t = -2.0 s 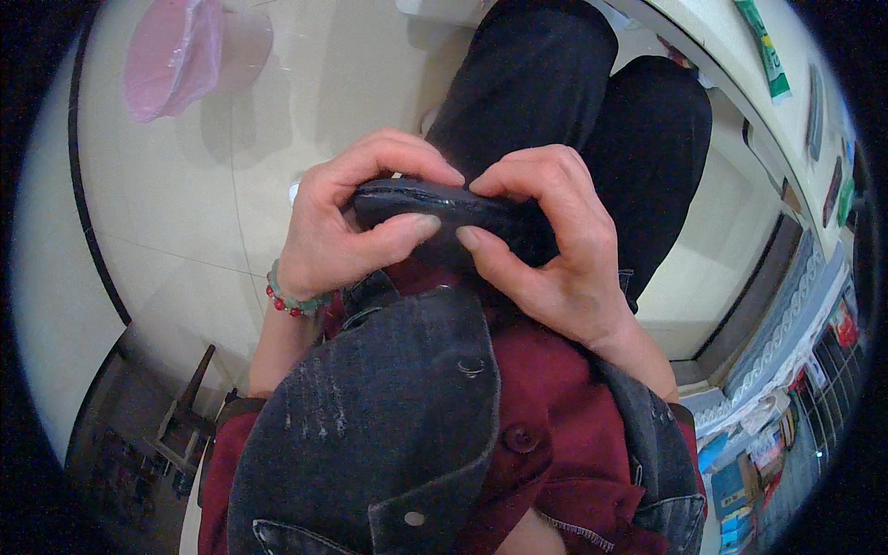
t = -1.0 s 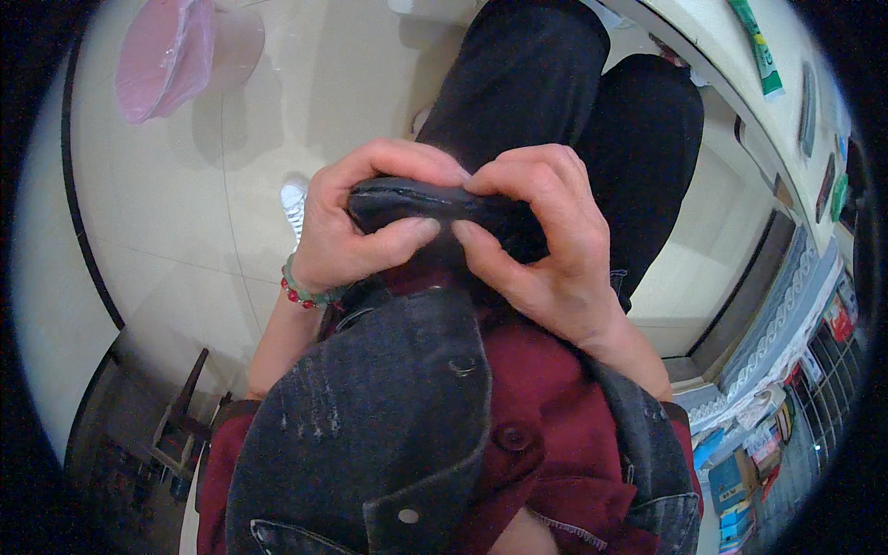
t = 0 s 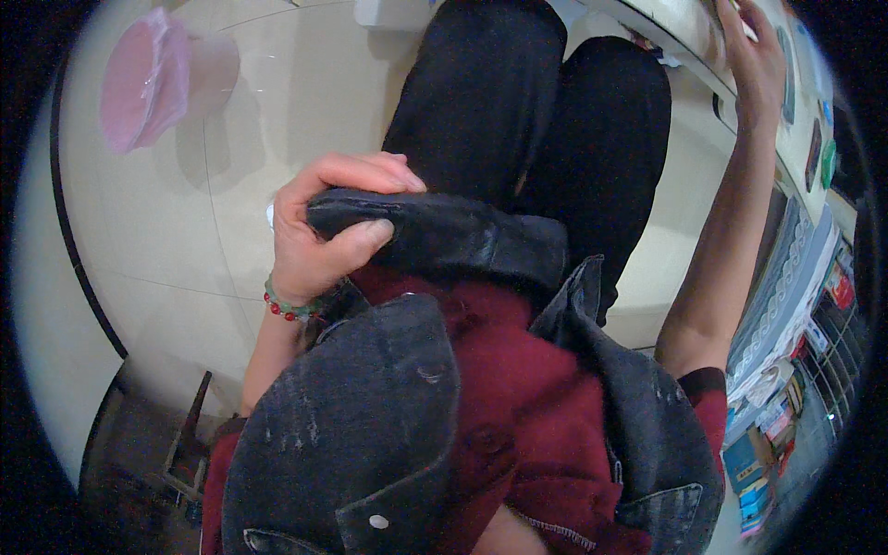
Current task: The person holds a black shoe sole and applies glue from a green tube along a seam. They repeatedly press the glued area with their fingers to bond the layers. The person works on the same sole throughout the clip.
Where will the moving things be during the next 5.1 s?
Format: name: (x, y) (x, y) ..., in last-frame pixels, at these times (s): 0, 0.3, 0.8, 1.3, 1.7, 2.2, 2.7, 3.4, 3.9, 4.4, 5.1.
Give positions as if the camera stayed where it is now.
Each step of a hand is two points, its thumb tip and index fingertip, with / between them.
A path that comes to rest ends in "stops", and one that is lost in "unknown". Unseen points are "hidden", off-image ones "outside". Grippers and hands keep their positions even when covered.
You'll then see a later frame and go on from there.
black leather shoe: (441, 236) (444, 231) (433, 212) (447, 218) (433, 230) (415, 240) (403, 248) (395, 258) (390, 260) (412, 260) (387, 265)
green glue tube: (701, 31) (691, 46) (668, 78) (554, 218) (540, 239) (525, 261) (511, 276) (492, 292) (478, 290) (543, 297) (489, 293)
left hand: (381, 229)/(387, 184) (365, 228)/(369, 176) (335, 183)/(350, 135) (407, 219)/(417, 168) (419, 243)/(429, 198) (416, 258)/(433, 224) (422, 267)/(438, 232) (427, 281)/(444, 243) (431, 285)/(448, 246) (430, 281)/(441, 245) (431, 291)/(445, 251)

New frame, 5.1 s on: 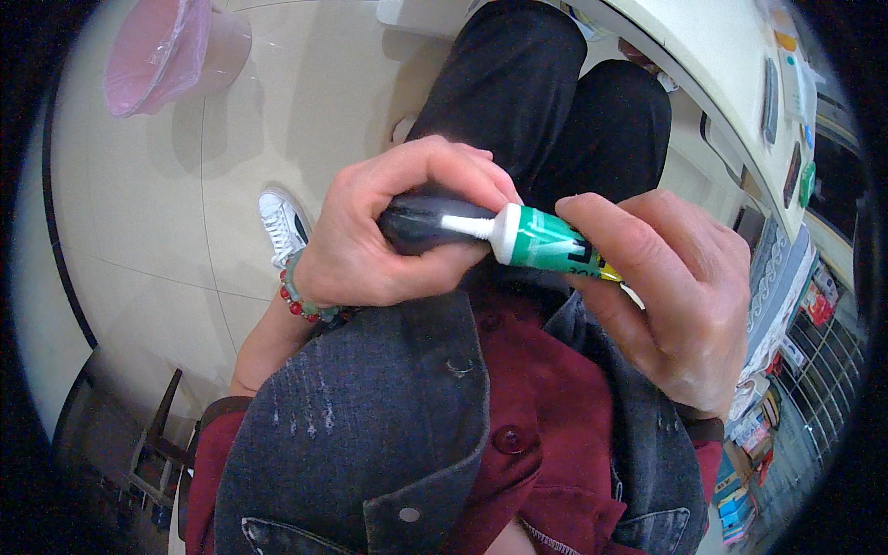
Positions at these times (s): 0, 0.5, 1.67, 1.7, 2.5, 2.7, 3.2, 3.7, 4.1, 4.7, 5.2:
black leather shoe: (430, 222) (441, 222) (453, 232) (453, 234) (479, 229) (468, 226) (470, 225) (462, 224) (467, 220) stops
green glue tube: (547, 241) (563, 241) (581, 249) (576, 248) (618, 248) (594, 255) (601, 248) (579, 257) (590, 247) (579, 256) (569, 248)
left hand: (469, 254)/(496, 206) (466, 256)/(489, 206) (497, 263)/(525, 209) (500, 266)/(525, 211) (507, 253)/(541, 211) (507, 257)/(540, 210) (498, 251)/(526, 204) (493, 247)/(524, 205) (482, 249)/(507, 197) (458, 227)/(480, 188) (448, 227)/(464, 184)
right hand: (582, 281)/(581, 214) (586, 283)/(589, 213) (629, 301)/(627, 212) (632, 302)/(631, 215) (654, 305)/(663, 222) (635, 310)/(640, 227) (636, 299)/(645, 219) (608, 299)/(615, 231) (608, 290)/(619, 223) (593, 286)/(598, 235) (577, 275)/(579, 232)

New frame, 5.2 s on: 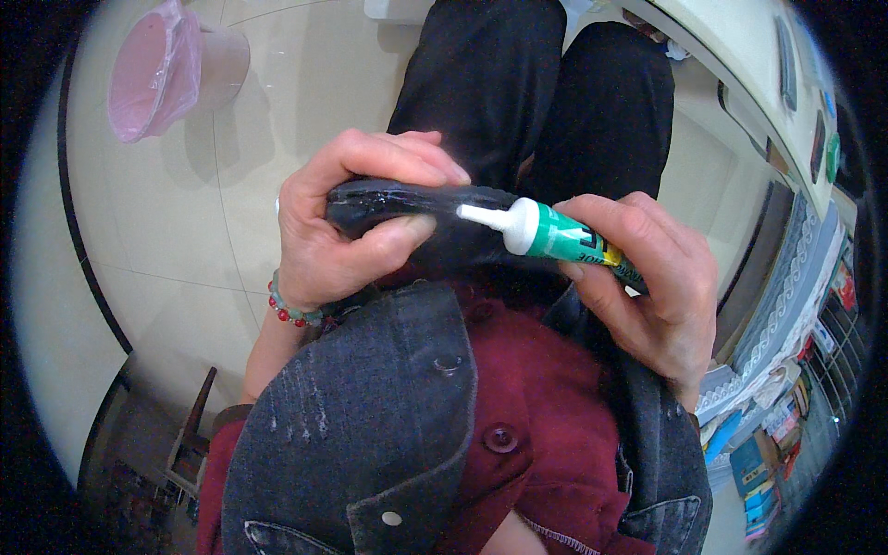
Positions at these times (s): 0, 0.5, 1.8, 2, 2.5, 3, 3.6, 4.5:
green glue tube: (561, 236) (556, 222) (525, 218) (539, 215) (563, 213) (532, 207) (540, 214) (550, 216)
left hand: (423, 221)/(429, 175) (420, 218)/(423, 176) (415, 216)/(418, 173) (415, 213)/(415, 169) (415, 211)/(416, 172) (412, 214)/(409, 172) (407, 214)/(404, 172) (421, 223)/(422, 178)
right hand: (573, 265)/(570, 218) (576, 255)/(566, 205) (549, 245)/(539, 203) (557, 242)/(550, 197) (577, 240)/(568, 199) (552, 235)/(545, 191) (556, 237)/(549, 197) (567, 243)/(562, 201)

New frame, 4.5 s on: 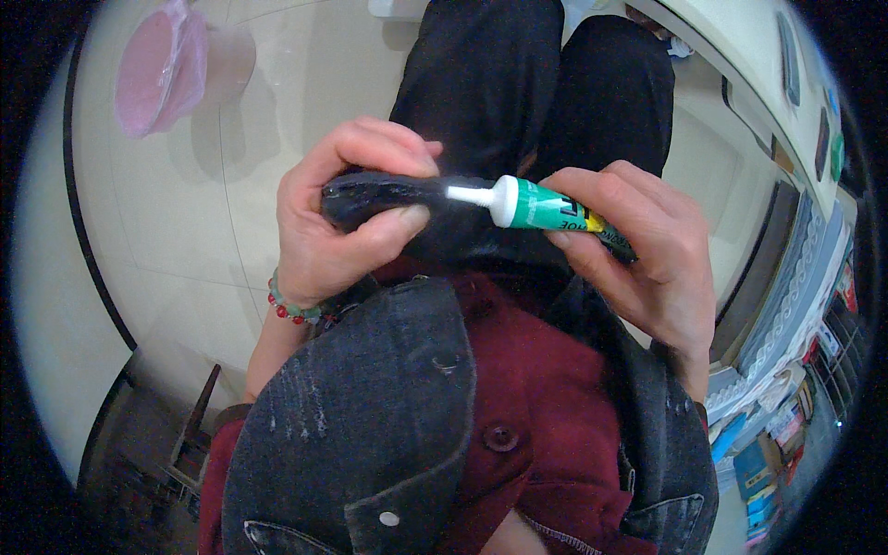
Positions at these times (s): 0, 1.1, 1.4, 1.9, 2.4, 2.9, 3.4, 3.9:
black leather shoe: (438, 208) (443, 220) (430, 229) (432, 219) (406, 199) (415, 201) (402, 204) (400, 202)
green glue tube: (547, 208) (675, 153) (701, 56) outside (538, 198) (538, 219) (532, 211) (534, 205)
left hand: (414, 215)/(414, 170) (396, 215)/(395, 174) (368, 224)/(365, 195) (367, 211)/(360, 183) (387, 210)/(385, 173) (410, 218)/(414, 178) (424, 218)/(430, 178) (436, 215)/(443, 176)
right hand: (564, 236)/(558, 193) (645, 186)/(646, 120) (691, 50)/(681, 40) outside (524, 232)/(521, 169) (548, 249)/(551, 194) (553, 244)/(553, 186) (558, 246)/(556, 172)

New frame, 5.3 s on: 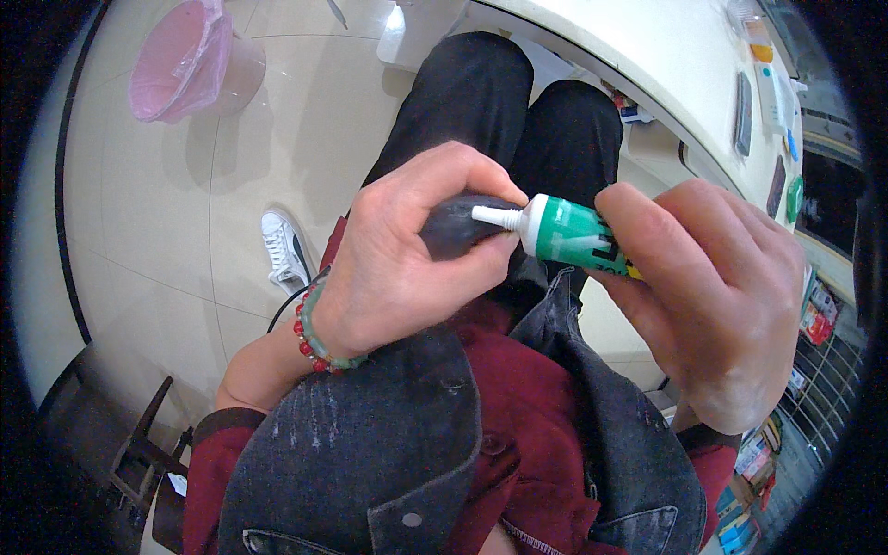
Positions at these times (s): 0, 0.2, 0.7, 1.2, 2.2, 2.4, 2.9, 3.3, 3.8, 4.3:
black leather shoe: (461, 226) (458, 225) (455, 222) (469, 211) (485, 223) (484, 230) (471, 240) (483, 236) (480, 227) (471, 223)
green glue tube: (573, 234) (565, 230) (562, 230) (605, 216) (721, 107) (735, 75) (682, 39) (684, 40) (716, 89) (716, 89)
left hand: (490, 245)/(507, 205) (498, 237)/(506, 201) (487, 239)/(507, 197) (491, 222)/(504, 187) (466, 224)/(484, 186) (456, 230)/(470, 194) (436, 232)/(447, 197) (450, 232)/(460, 196) (452, 231)/(463, 188) (441, 236)/(453, 179)
right hand: (616, 284)/(620, 207) (620, 285)/(620, 209) (615, 284)/(614, 208) (624, 271)/(634, 199) (711, 108)/(691, 80) (719, 77)/(714, 61) (676, 48)/(683, 46) (672, 49)/(685, 44) (515, 246)/(532, 191) (477, 235)/(494, 186)

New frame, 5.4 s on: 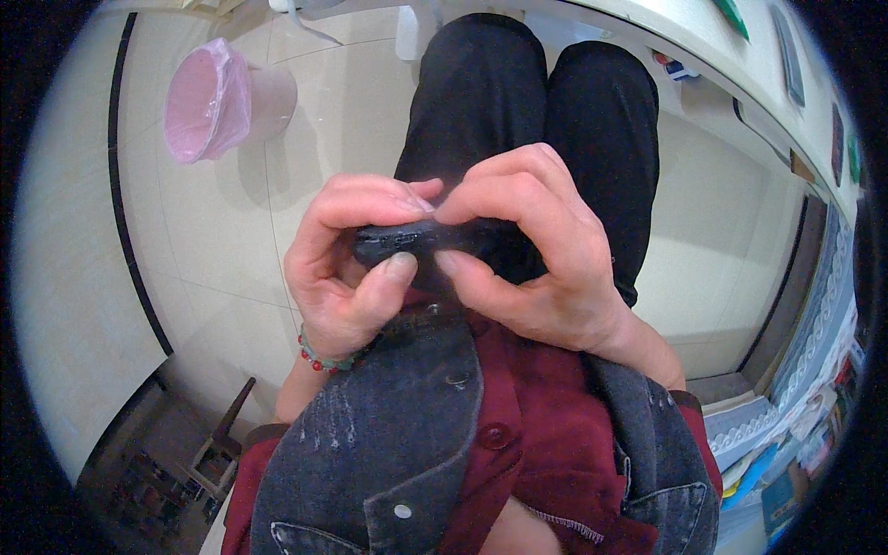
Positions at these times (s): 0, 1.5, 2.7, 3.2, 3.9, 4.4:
black leather shoe: (440, 243) (439, 246) (457, 235) (457, 234) (450, 220) (444, 235)
left hand: (406, 267)/(403, 211) (404, 272)/(405, 220) (389, 259)/(388, 203) (392, 257)/(389, 201) (387, 244)/(385, 188) (389, 255)/(384, 200)

